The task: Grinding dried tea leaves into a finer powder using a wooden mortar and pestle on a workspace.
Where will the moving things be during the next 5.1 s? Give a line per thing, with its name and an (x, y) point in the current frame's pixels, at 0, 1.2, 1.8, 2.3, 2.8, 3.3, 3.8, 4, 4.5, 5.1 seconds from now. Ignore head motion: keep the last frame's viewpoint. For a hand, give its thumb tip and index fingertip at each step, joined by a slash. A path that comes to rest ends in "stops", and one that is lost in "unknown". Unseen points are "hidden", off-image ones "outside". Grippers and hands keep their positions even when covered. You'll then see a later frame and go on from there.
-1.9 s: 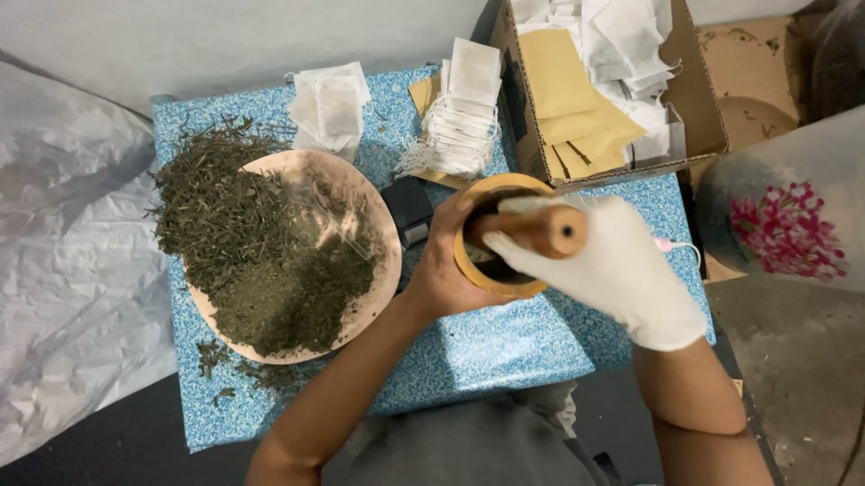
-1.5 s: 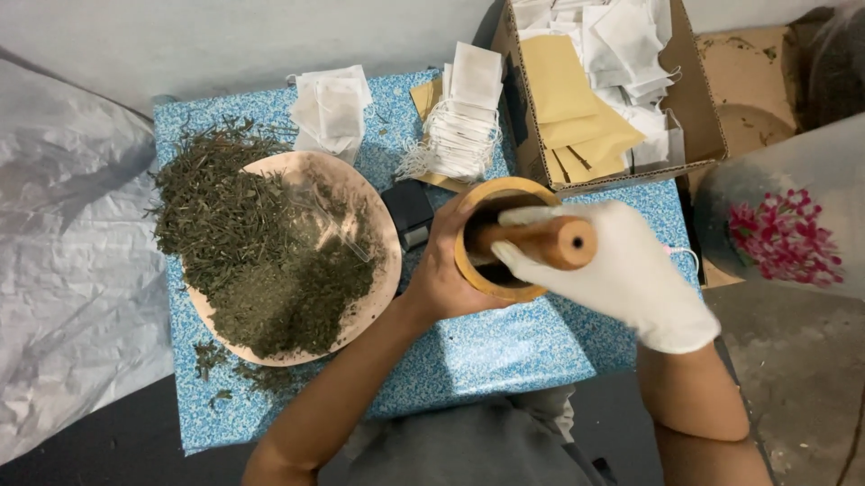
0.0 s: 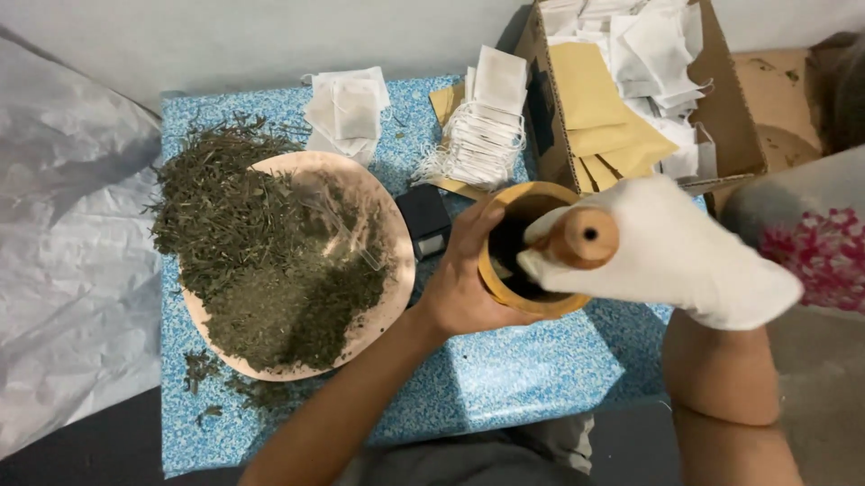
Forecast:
wooden pestle: (565, 242) (587, 235) (578, 243) (577, 218) (566, 250) (589, 255) (582, 244) (588, 260) (585, 229) (594, 264)
left hand: (559, 310)/(496, 216) (568, 296)/(494, 220) (561, 294)/(494, 213) (552, 301)/(491, 215) (562, 297)/(496, 214) (565, 297)/(499, 213) (566, 293)/(497, 213) (558, 300)/(493, 213) (561, 297)/(497, 213) (552, 304)/(494, 213)
right hand: (527, 269)/(526, 257) (561, 260)/(552, 240) (548, 263)/(537, 235) (543, 243)/(533, 204) (547, 267)/(521, 244) (571, 276)/(538, 245) (579, 265)/(564, 245) (569, 282)/(541, 250) (562, 268)/(542, 233) (567, 287)/(563, 261)

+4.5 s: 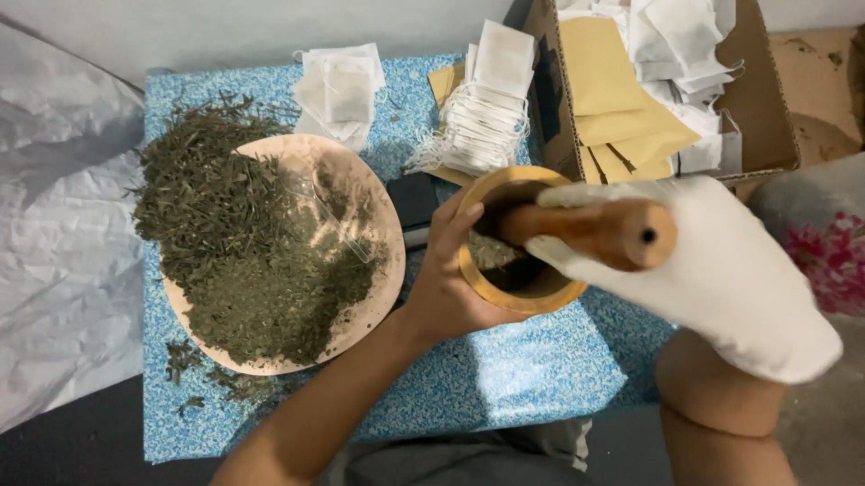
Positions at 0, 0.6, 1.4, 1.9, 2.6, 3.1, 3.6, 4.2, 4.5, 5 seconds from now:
wooden pestle: (581, 229) (589, 269) (581, 253) (586, 237) (601, 245) (576, 243) (562, 251) (571, 250) (591, 264) (593, 263)
right hand: (554, 273)/(535, 232) (559, 294)/(556, 264) (546, 280)/(527, 232) (559, 265)/(588, 247) (566, 272)/(550, 218) (555, 271)/(548, 229) (535, 285)/(537, 244) (552, 271)/(534, 241) (564, 288)/(581, 267) (571, 287)/(536, 229)

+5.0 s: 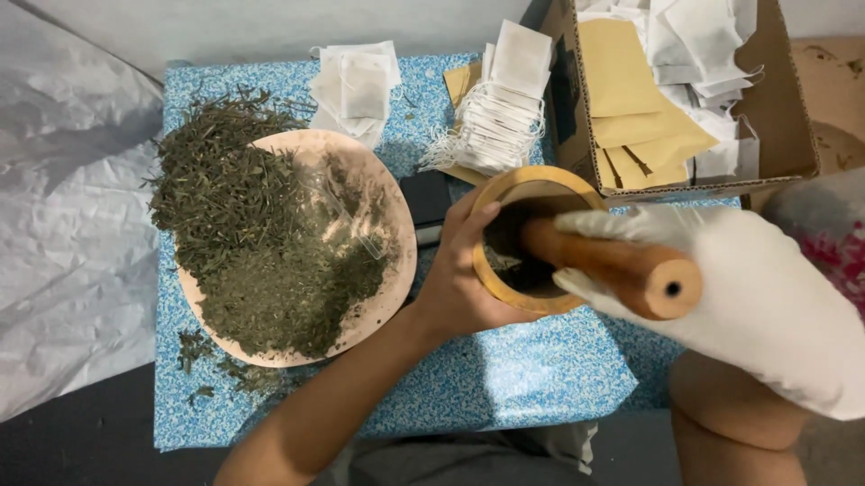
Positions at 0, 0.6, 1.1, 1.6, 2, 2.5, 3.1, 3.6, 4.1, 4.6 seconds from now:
wooden pestle: (608, 263) (582, 265) (600, 265) (599, 235) (600, 244) (576, 244) (591, 248) (595, 248) (575, 248) (586, 247)
right hand: (586, 287)/(552, 229) (564, 289)/(542, 240) (569, 285)/(578, 268) (571, 261)/(575, 232) (558, 269)/(558, 244) (555, 268)/(551, 231) (544, 273)/(548, 237) (571, 274)/(563, 226) (579, 260)/(561, 239) (548, 279)/(519, 230)

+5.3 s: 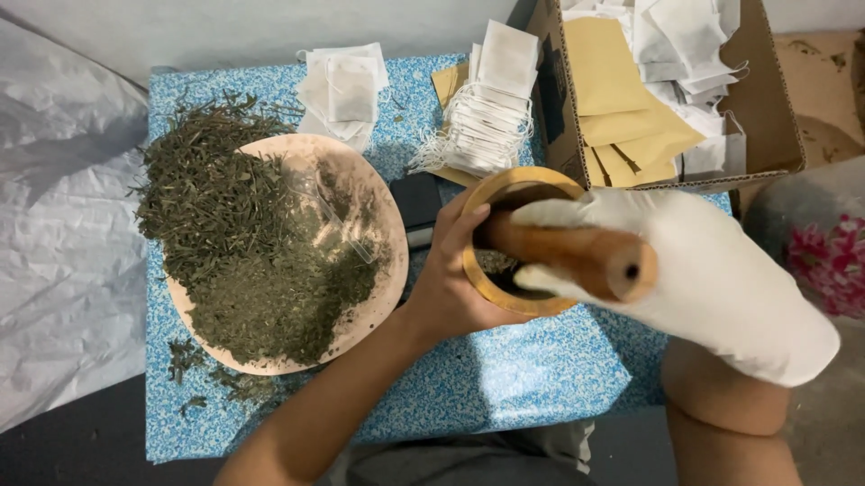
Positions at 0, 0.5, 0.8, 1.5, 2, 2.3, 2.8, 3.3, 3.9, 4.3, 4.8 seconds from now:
wooden pestle: (568, 250) (580, 249) (576, 245) (569, 240) (574, 272) (584, 268) (573, 280) (566, 247) (572, 278) (569, 278) (562, 243)
right hand: (560, 263)/(525, 227) (539, 282)/(542, 234) (532, 275)/(523, 232) (538, 264)/(520, 229) (544, 296)/(519, 248) (556, 277)/(529, 252) (543, 305)/(531, 268) (539, 277)/(523, 222) (536, 295)/(525, 257) (547, 303)/(518, 248) (542, 270)/(523, 214)

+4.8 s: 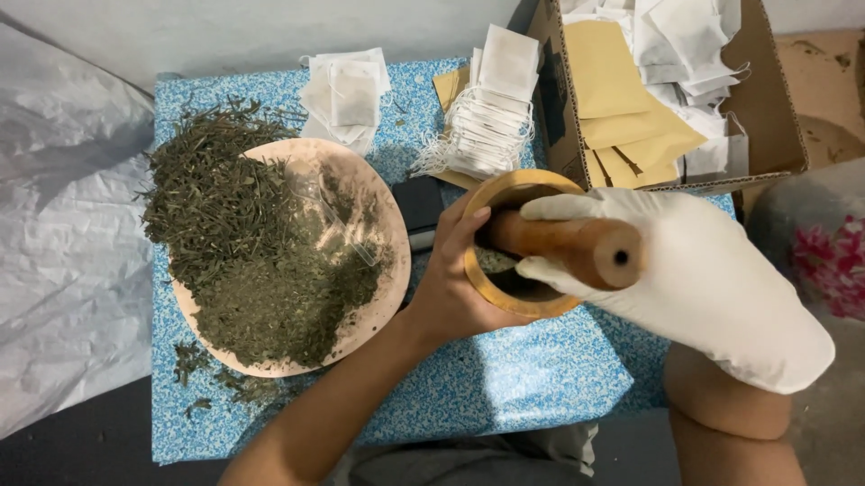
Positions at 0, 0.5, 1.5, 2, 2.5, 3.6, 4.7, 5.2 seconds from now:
wooden mortar: (527, 244) (529, 245) (529, 245) (529, 245) (528, 246) (528, 245) (525, 248) (561, 301)
wooden pestle: (564, 244) (578, 254) (573, 243) (585, 274) (568, 272) (570, 273) (591, 237) (652, 363)
left hand: (562, 305)/(484, 214) (555, 310)/(487, 216) (564, 306)/(486, 216) (556, 313)/(486, 217) (553, 312)/(483, 214) (549, 315)/(483, 215) (568, 309)/(487, 225) (560, 335)/(548, 320)
right hand: (544, 270)/(526, 216) (541, 278)/(535, 237) (538, 271)/(521, 228) (551, 292)/(526, 253) (537, 295)/(518, 247) (535, 292)/(521, 244) (554, 272)/(558, 212) (605, 343)/(639, 297)

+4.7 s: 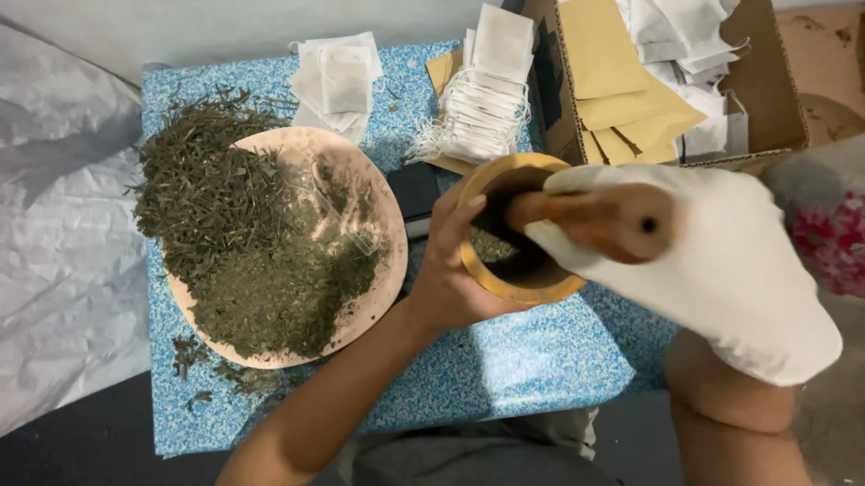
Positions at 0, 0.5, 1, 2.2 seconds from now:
wooden mortar: (523, 231) (560, 284) (565, 277) (361, 206)
wooden pestle: (589, 219) (652, 346) (624, 332) (453, 276)
left hand: (567, 293)/(484, 208) (559, 319)/(547, 302) (565, 317)/(516, 263) (429, 266)/(286, 172)
right hand: (552, 255)/(555, 194) (605, 326)/(638, 280) (584, 316)/(608, 273) (473, 327)/(463, 218)

